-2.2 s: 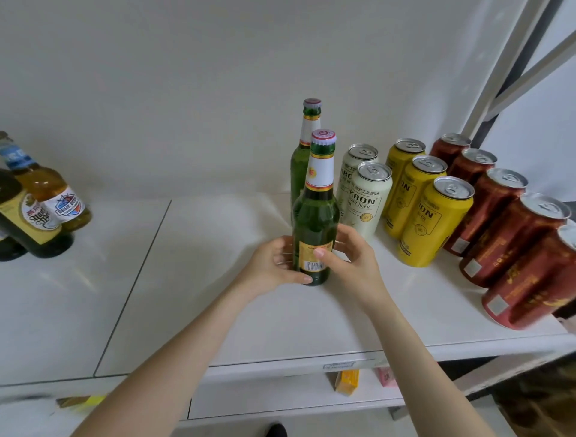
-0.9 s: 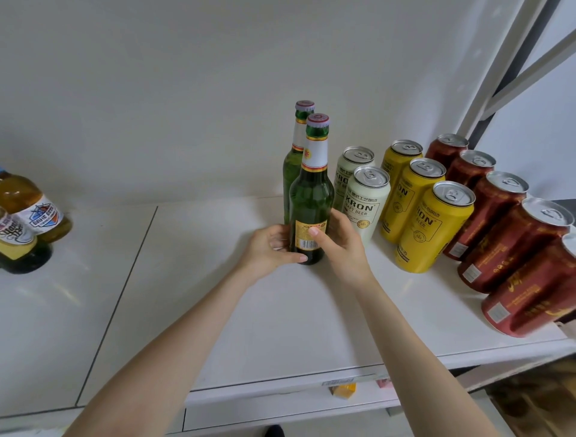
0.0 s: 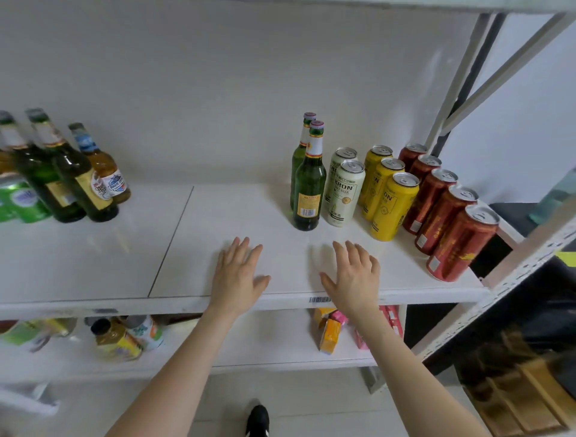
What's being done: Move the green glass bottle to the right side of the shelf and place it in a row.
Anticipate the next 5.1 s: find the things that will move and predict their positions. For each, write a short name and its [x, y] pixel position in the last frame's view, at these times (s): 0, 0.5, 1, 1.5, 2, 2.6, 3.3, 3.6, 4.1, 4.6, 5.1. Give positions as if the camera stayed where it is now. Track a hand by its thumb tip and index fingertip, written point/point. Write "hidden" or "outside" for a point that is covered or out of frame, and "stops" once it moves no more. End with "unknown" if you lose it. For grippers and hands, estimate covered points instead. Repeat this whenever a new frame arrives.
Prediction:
green glass bottle: [79, 176] [79, 176] [79, 176] [79, 176] [79, 176] [84, 176] [82, 187] [65, 196] [34, 229] outside [58, 263]
green glass bottle: [43, 177] [43, 177] [43, 177] [43, 177] [43, 177] [47, 177] [40, 181] [30, 193] outside outside outside
left hand: [266, 276]/[257, 247] [194, 299]/[187, 261] [72, 301]/[71, 260] [33, 263]/[33, 230] [4, 219]/[0, 184] [51, 186]/[46, 151] [44, 193]/[39, 156] [27, 205]/[34, 167] outside outside outside
right hand: [322, 271]/[338, 244] [264, 293]/[284, 257] [143, 296]/[172, 261] [90, 255]/[120, 226] [51, 216]/[83, 192] [66, 181]/[98, 162] [64, 194]/[90, 176] [37, 202]/[83, 187] [17, 217]/[51, 210] outside/[14, 225] [38, 245]/[74, 237]

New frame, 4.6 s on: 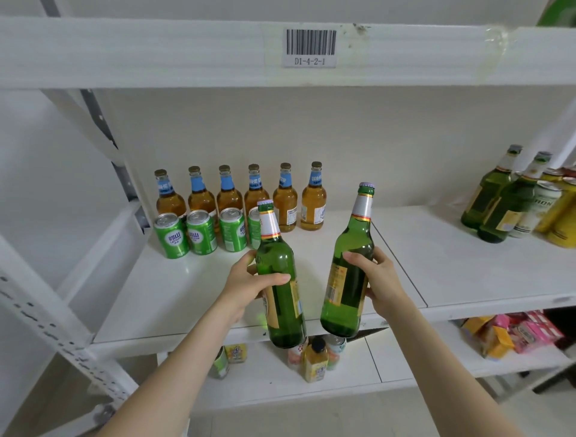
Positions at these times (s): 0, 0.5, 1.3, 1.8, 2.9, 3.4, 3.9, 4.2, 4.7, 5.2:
green glass bottle: [350, 268] [431, 275] [542, 254] outside [537, 218] [535, 216] [532, 212] stops
green glass bottle: [278, 281] [357, 290] [487, 259] [570, 268] [522, 229] [518, 229] [486, 231] [500, 233] [538, 245] [550, 238]
left hand: [289, 277]/[274, 253] [375, 291]/[347, 262] [513, 260]/[473, 235] outside/[550, 243] [541, 239]/[511, 212] [534, 242]/[505, 213] [497, 276]/[477, 251] [505, 279]/[484, 255] [546, 294]/[524, 269] [551, 283]/[525, 260]
right hand: [343, 256]/[350, 249] [423, 261]/[426, 254] [535, 246]/[531, 236] outside [530, 224]/[535, 211] [526, 225]/[535, 209] [539, 251]/[543, 248] [525, 256]/[515, 241] [556, 266]/[544, 253] outside/[557, 245]

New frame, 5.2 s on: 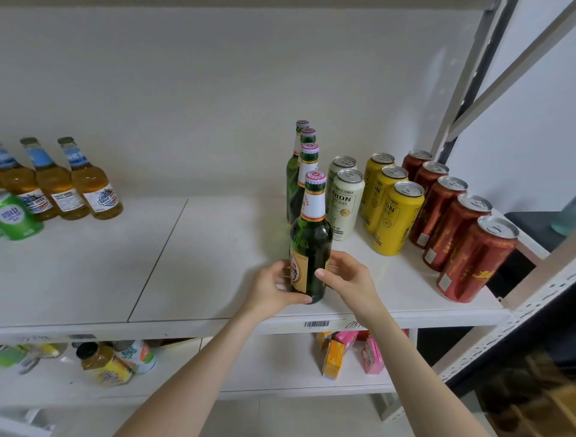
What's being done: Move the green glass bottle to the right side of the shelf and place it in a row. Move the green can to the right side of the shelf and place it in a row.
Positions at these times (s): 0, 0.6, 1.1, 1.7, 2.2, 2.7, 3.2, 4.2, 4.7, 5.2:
green can: [13, 216] [13, 216] [13, 216] [13, 216] [13, 216] [13, 216] [13, 216] [14, 215] [27, 217] [5, 236]
green can: outside outside outside outside outside outside outside outside [2, 215] outside
left hand: [309, 301]/[298, 269] [308, 297]/[297, 270] [292, 291]/[278, 268] [219, 333]/[205, 290] [90, 342]/[89, 291] [1, 332]/[4, 284] outside outside outside outside
right hand: [315, 269]/[318, 252] [314, 264]/[318, 249] [322, 270]/[337, 253] [290, 326]/[315, 282] [157, 342]/[188, 294] [63, 324]/[97, 279] outside/[35, 249] outside/[16, 206] outside/[24, 199] outside

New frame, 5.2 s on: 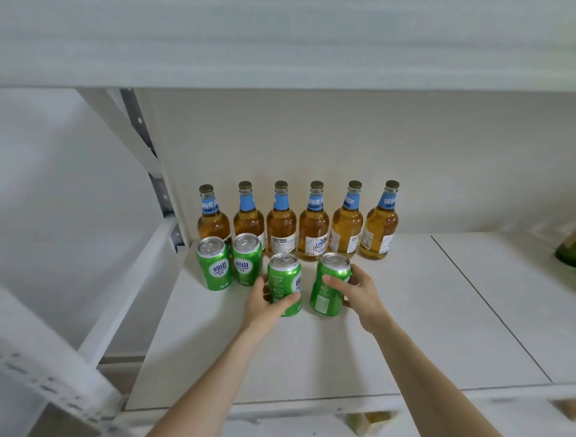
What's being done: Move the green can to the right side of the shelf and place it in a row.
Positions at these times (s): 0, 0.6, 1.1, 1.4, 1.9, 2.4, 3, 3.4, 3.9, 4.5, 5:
green can: [330, 284] [340, 339] [387, 360] [462, 372] outside outside outside [575, 259] [554, 248] [549, 247] [548, 241]
green can: [284, 284] [271, 339] [312, 365] [389, 373] [531, 365] outside outside [552, 262] [532, 255] [529, 257] [564, 275]
left hand: [300, 296]/[280, 277] [285, 346]/[274, 329] [329, 376]/[313, 348] [410, 385]/[382, 355] [556, 376]/[509, 347] outside/[562, 302] outside [562, 274]/[532, 256] [539, 271]/[514, 250] [534, 281]/[506, 254] [553, 306]/[527, 277]
right hand: [322, 277]/[332, 263] [335, 321]/[343, 320] [382, 340]/[389, 338] [462, 356]/[457, 342] outside outside outside [575, 250]/[568, 242] [546, 244]/[551, 233] [552, 249]/[551, 240] outside

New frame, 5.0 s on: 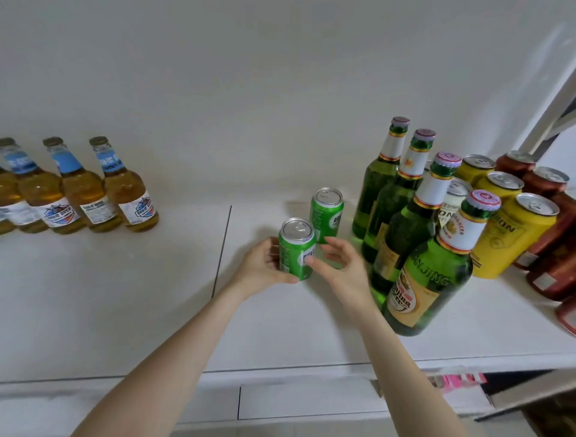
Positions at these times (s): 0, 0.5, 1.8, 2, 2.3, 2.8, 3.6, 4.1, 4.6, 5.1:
green can: [296, 249] [332, 262] [333, 236] stops
left hand: [295, 283]/[287, 250] [326, 298]/[321, 260] [321, 271]/[318, 244] [316, 272]/[308, 241] [294, 278]/[286, 250] [229, 325]/[223, 293] outside outside outside outside
right hand: [305, 258]/[323, 239] [331, 270]/[341, 252] [330, 241]/[341, 224] [332, 241]/[340, 229] [336, 260]/[351, 252] [300, 328]/[324, 291] [91, 371]/[140, 323] outside/[41, 284] outside outside

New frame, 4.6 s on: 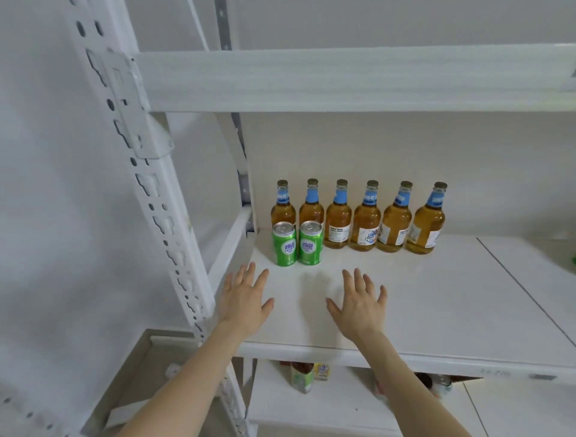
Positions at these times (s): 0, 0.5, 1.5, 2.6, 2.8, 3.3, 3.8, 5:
green can: [311, 242] [311, 242] [314, 252] [360, 324] [390, 330] [562, 367] outside outside
green can: [284, 243] [284, 243] [283, 255] [296, 324] [325, 332] [482, 365] outside outside
left hand: [274, 293]/[265, 264] [278, 263]/[266, 240] [294, 268]/[278, 251] [310, 340]/[290, 313] [341, 350]/[316, 317] [512, 388]/[453, 346] outside/[572, 314] outside
right hand: [328, 293]/[346, 267] [310, 260]/[328, 236] [305, 254]/[318, 237] [348, 316]/[366, 307] [379, 321]/[397, 311] [551, 360]/[564, 345] outside outside

